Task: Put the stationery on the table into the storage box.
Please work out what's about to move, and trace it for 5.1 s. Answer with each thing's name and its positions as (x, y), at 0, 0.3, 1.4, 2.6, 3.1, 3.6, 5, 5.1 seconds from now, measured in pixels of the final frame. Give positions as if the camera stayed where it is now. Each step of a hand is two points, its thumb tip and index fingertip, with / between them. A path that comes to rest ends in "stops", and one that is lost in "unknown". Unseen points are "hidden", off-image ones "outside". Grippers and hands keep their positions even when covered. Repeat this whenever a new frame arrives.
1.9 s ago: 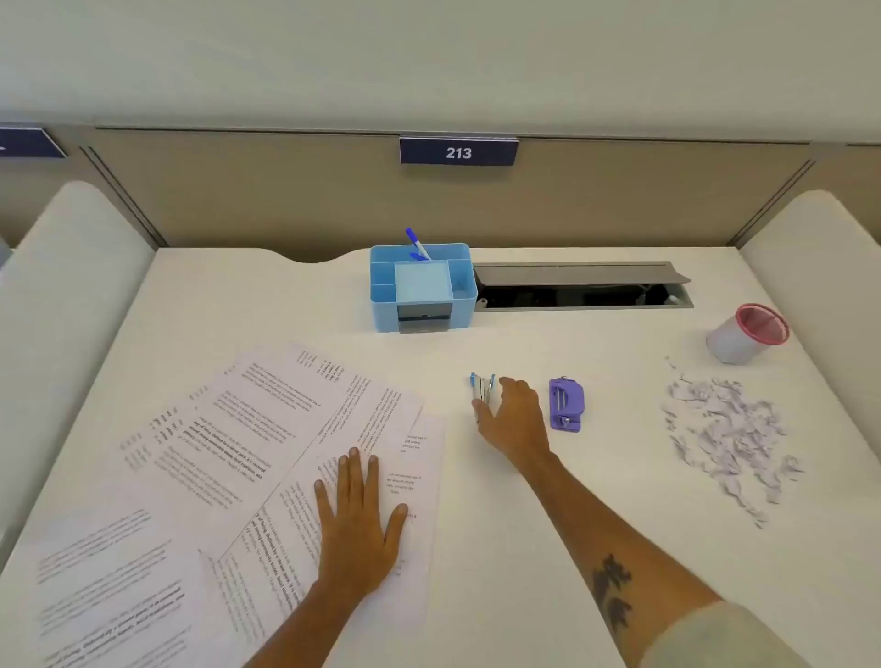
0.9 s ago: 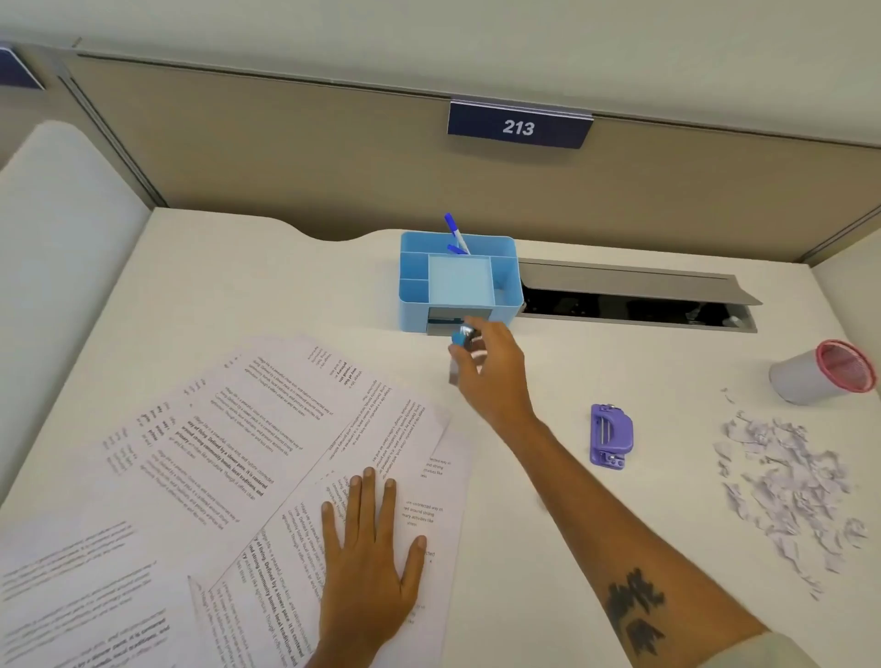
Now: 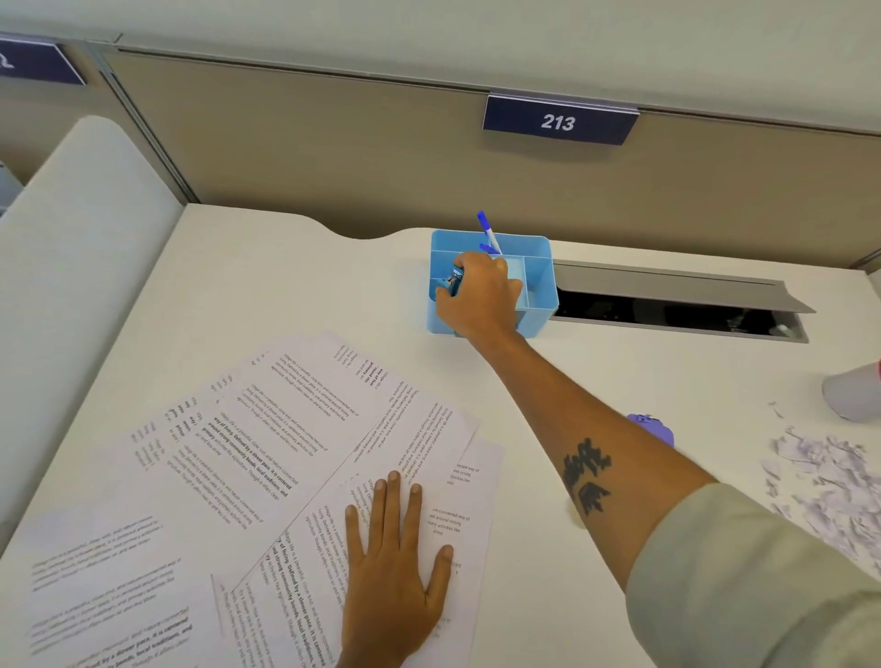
purple hole punch: (652, 430) (652, 430) (652, 430) (649, 452) (630, 422) (576, 280) (536, 295) (537, 296)
right hand: (441, 285)/(457, 265) (437, 292)/(453, 267) (623, 400)/(630, 389) (643, 435)/(655, 431) (614, 413)/(631, 407) (570, 258)/(594, 265) (534, 288)/(553, 267) (536, 285)/(554, 268)

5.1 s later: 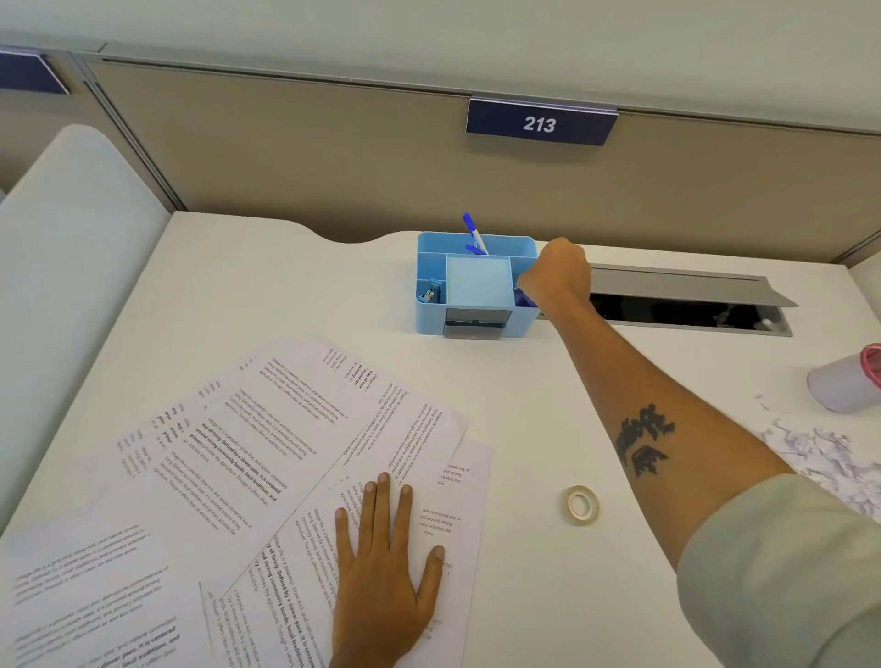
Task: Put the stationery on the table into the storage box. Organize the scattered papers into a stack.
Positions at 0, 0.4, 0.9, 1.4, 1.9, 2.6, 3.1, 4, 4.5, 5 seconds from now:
roll of tape: (580, 504) (580, 504) (576, 494) (572, 484) (523, 333) (486, 283) stops
left hand: (436, 548)/(402, 486) (435, 549)/(401, 487) (434, 549)/(401, 487) (434, 548)/(401, 486) (435, 549)/(401, 487) (436, 548)/(402, 487) (435, 547)/(401, 487) (292, 501)/(249, 449) (190, 452)/(141, 405) (198, 437)/(165, 399)
right hand: (522, 284)/(539, 267) (551, 328)/(556, 320) (553, 474)/(575, 444) (553, 493)/(568, 473) (505, 345)/(519, 321) (467, 288)/(490, 265) (470, 324)/(494, 290) (328, 527)/(364, 472) (220, 586)/(262, 497) (225, 589)/(263, 489)

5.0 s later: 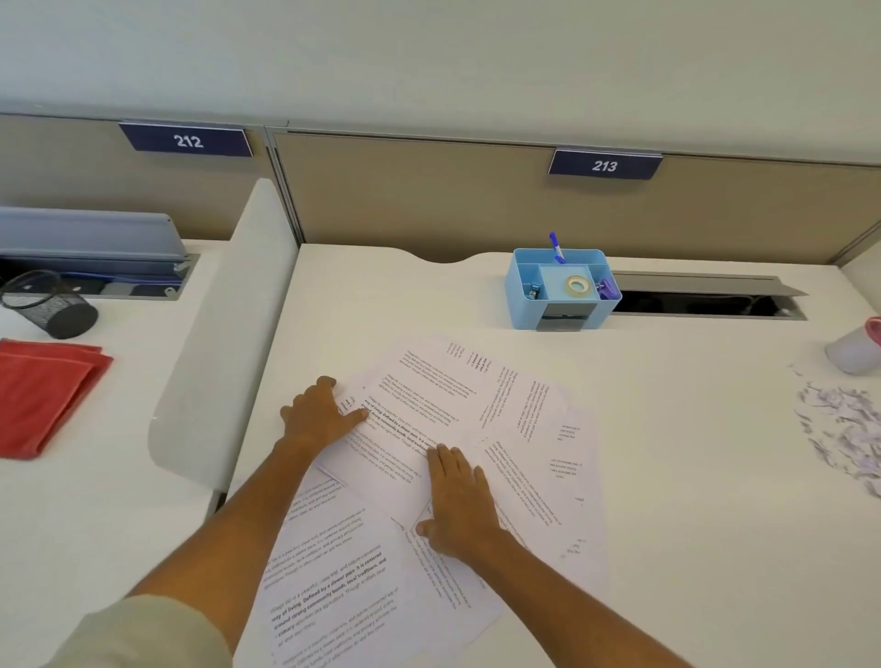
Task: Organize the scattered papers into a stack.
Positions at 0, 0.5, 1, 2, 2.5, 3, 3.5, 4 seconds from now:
bunch of printed sheets: (395, 424) (396, 415) (364, 330) (449, 476) (455, 409) (467, 426) (447, 452) (476, 498)
left hand: (369, 411)/(332, 385) (372, 401)/(360, 384) (321, 312)/(317, 305) (407, 476)/(402, 453) (411, 437)/(401, 404) (419, 437)/(405, 410) (398, 440)/(382, 420) (296, 529)/(254, 474)
right hand: (415, 522)/(434, 443) (414, 521)/(443, 439) (415, 524)/(450, 441) (495, 444)/(486, 433) (512, 426)/(511, 395) (498, 445)/(506, 420) (492, 445)/(490, 421) (515, 489)/(514, 469)

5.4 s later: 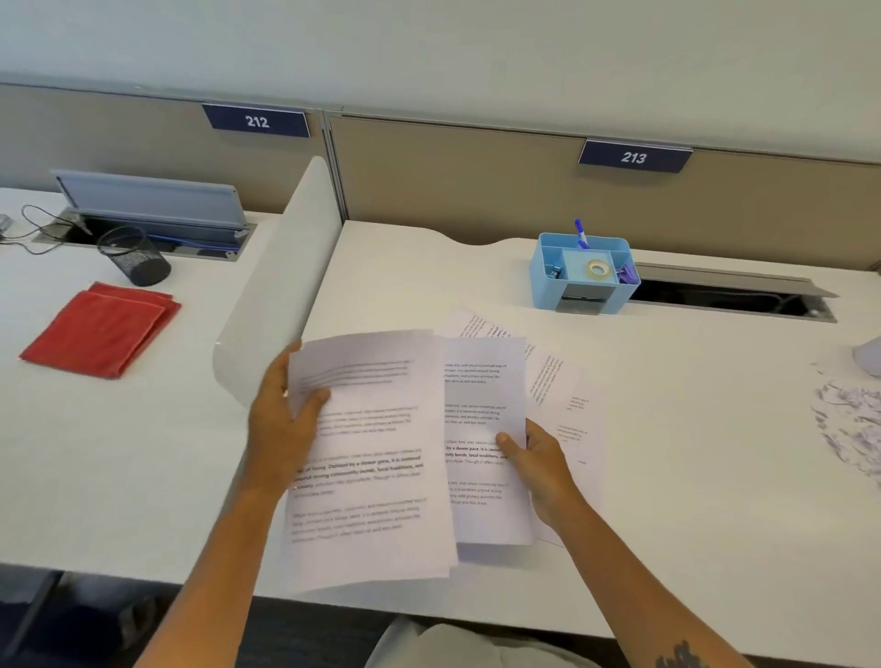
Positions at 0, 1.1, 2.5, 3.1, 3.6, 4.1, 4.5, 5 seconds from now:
bunch of printed sheets: (369, 461) (429, 501) (392, 471) (384, 475) (389, 482) (364, 489) (341, 466) hidden
printed paper sheet: (485, 513) (485, 513) (513, 465) (496, 457) (561, 426) (456, 501) (403, 587) (362, 649)
left hand: (324, 391)/(298, 343) (405, 486)/(408, 464) (376, 468)/(367, 448) (368, 471)/(358, 451) (371, 478)/(362, 459) (389, 481)/(383, 461) (376, 478)/(383, 466) (349, 456)/(392, 461)
right hand: (500, 436)/(498, 419) (481, 452)/(465, 460) (502, 492)/(583, 464) (505, 485)/(539, 463) (622, 384)/(620, 377) (529, 419)/(527, 404) (472, 480)/(483, 444) (458, 494)/(471, 449)

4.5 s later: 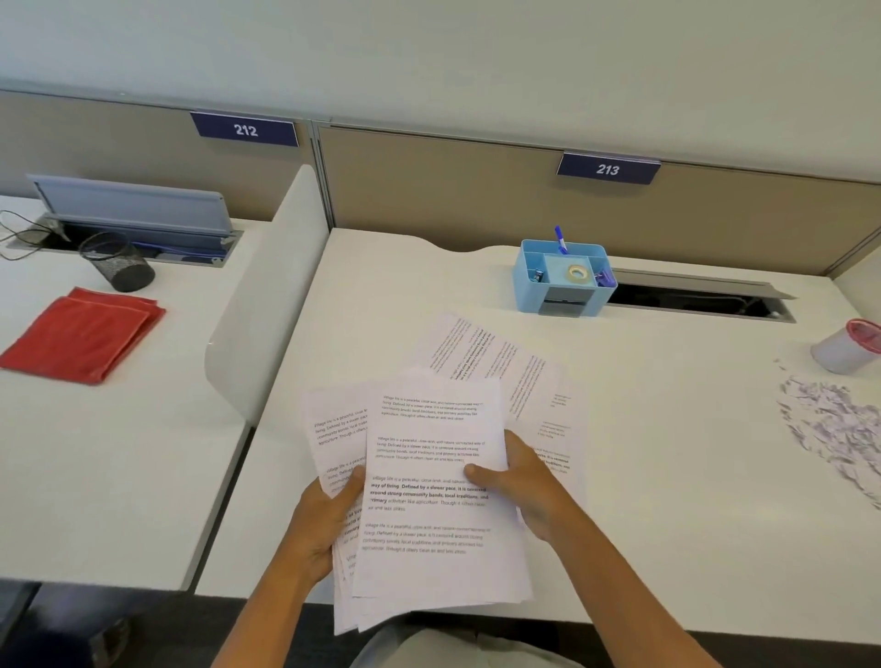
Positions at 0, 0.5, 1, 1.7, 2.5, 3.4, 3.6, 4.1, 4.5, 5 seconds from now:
printed paper sheet: (438, 489) (423, 501) (439, 507) (433, 530) (457, 508) (452, 454) (454, 451) (468, 442) hidden hidden
printed paper sheet: (489, 364) (489, 364) (489, 364) (484, 368) (483, 367) (510, 362) (545, 337) (623, 352) (530, 462) (511, 481)
left hand: (370, 472)/(376, 462) (344, 451)/(385, 457) (409, 503)/(410, 492) (413, 548)/(391, 531) (434, 530)/(410, 513) (430, 472)/(415, 455) (427, 462)/(412, 445) (444, 447)/(433, 430) (463, 429)/(467, 423) (467, 457)/(460, 445)
right hand: (465, 471)/(474, 437) (451, 484)/(463, 442) (470, 472)/(471, 447) (536, 391)/(565, 361) (529, 394)/(566, 351) (557, 360)/(559, 355) (600, 306)/(600, 302) (620, 261)/(618, 255) (516, 357)/(500, 334) (489, 376)/(468, 344)

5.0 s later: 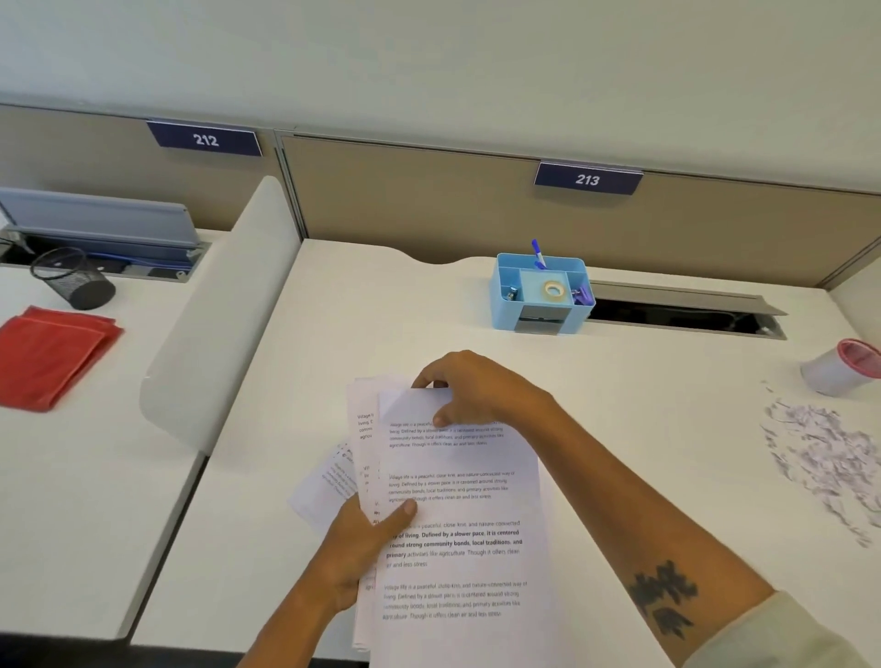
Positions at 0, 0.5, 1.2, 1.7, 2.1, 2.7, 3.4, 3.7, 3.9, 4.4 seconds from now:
printed paper sheet: (461, 530) (353, 510) (324, 485) (326, 485) (325, 492) (348, 503) (394, 504) (379, 440) hidden hidden
pair of printed sheets: (330, 482) (330, 482) (399, 407) (395, 408) (396, 422) (457, 450) (619, 411) (504, 493) (471, 510) (436, 516)
left hand: (412, 506)/(411, 487) (317, 503)/(309, 483) (291, 494)/(283, 473) (296, 494)/(287, 473) (295, 492)/(283, 476) (311, 505)/(299, 481) (359, 494)/(349, 473) (401, 494)/(401, 478) (422, 505)/(425, 497) (404, 501)/(404, 489)
right hand: (438, 417)/(419, 380) (449, 407)/(472, 375) (383, 449)/(429, 385) (390, 440)/(423, 387) (400, 465)/(423, 417) (466, 428)/(472, 423) (598, 314)/(589, 297) (488, 386)/(477, 366) (446, 407)/(435, 373) (500, 408)/(518, 396)

